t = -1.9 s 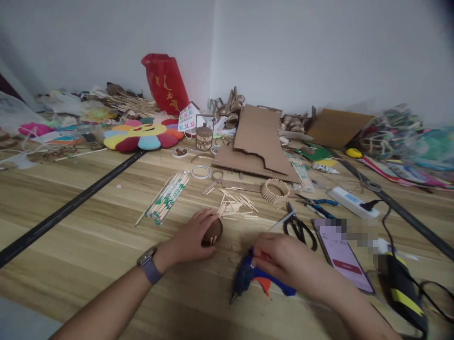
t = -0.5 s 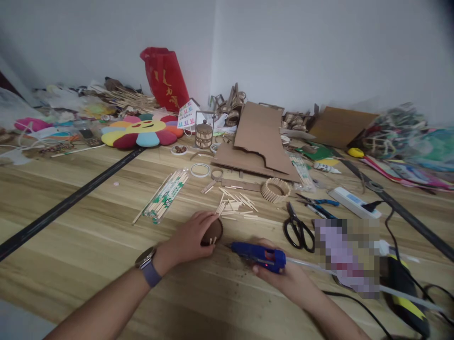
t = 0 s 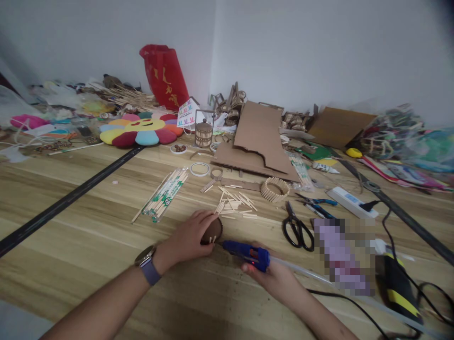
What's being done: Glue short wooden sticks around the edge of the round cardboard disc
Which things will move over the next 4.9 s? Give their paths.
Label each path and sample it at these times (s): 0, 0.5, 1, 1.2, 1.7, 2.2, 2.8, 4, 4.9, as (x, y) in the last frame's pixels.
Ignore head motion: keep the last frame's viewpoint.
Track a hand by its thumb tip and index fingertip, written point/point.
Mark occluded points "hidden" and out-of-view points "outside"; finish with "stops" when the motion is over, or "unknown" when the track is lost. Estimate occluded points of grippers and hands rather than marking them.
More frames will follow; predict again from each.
blue hot glue gun: (250, 254) (247, 254) (246, 253) (246, 253) (245, 254) (261, 261) (255, 268) stops
right hand: (240, 263)/(239, 257) (237, 262)/(237, 256) (236, 262)/(236, 255) (236, 262)/(236, 255) (235, 261)/(236, 256) (258, 264)/(262, 281) (253, 214)/(245, 211) (245, 205)/(238, 200) (226, 241)/(220, 244)

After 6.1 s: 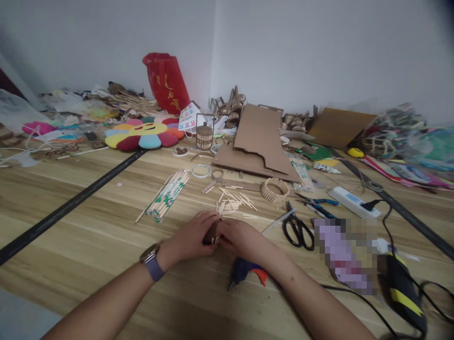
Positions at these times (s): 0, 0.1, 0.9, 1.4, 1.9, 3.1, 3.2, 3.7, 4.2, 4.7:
blue hot glue gun: (246, 269) (246, 269) (246, 269) (246, 269) hidden (255, 244) (253, 246) (248, 249) stops

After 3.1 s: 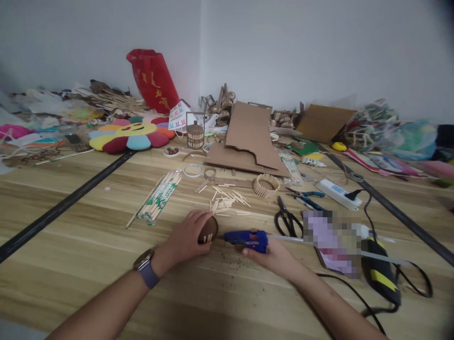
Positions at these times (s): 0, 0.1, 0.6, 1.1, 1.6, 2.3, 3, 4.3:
blue hot glue gun: (248, 240) (247, 242) (242, 245) (241, 245) (241, 245) (240, 245) (248, 257) (246, 268)
right hand: (240, 250)/(235, 243) (238, 251)/(237, 246) (233, 254)/(236, 249) (232, 254)/(235, 249) (232, 255)/(235, 249) (231, 255)/(236, 249) (248, 257)/(263, 269) (226, 239)/(222, 241)

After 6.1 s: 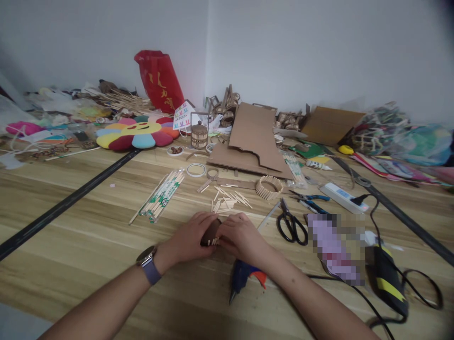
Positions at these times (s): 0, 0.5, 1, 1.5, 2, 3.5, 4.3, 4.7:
blue hot glue gun: (245, 271) (245, 271) (245, 271) (250, 261) (251, 258) (248, 255) stops
right hand: (218, 241)/(219, 242) (218, 242)/(219, 242) (223, 238)/(222, 232) (270, 273)/(265, 270) (267, 269)/(260, 262) (238, 263)/(243, 260) stops

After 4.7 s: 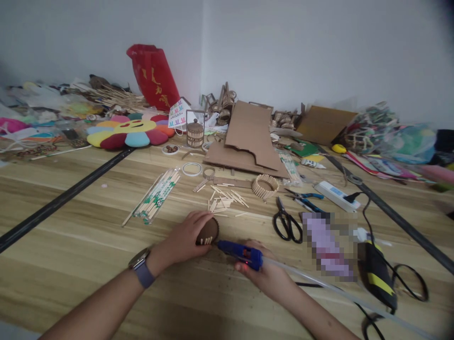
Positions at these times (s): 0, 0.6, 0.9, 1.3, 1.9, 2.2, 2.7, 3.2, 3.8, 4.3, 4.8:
blue hot glue gun: (243, 253) (243, 253) (242, 253) (242, 253) (241, 253) (242, 252) (252, 246) (248, 269) stops
right hand: (232, 261)/(238, 260) (230, 261)/(237, 260) (230, 261)/(236, 257) (231, 261)/(236, 258) (231, 261)/(236, 257) (230, 260)/(236, 256) (240, 256)/(239, 251) (251, 256)/(264, 267) (241, 212)/(236, 210) (221, 241)/(217, 243) (216, 243)/(215, 244)

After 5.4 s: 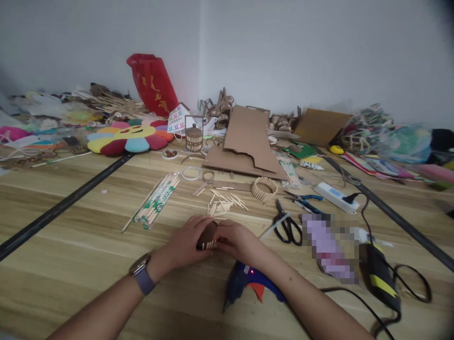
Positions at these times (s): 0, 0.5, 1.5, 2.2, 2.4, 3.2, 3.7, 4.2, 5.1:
blue hot glue gun: (246, 276) (246, 276) hidden (273, 248) (259, 243) (249, 252) (247, 253) (247, 253) (256, 260)

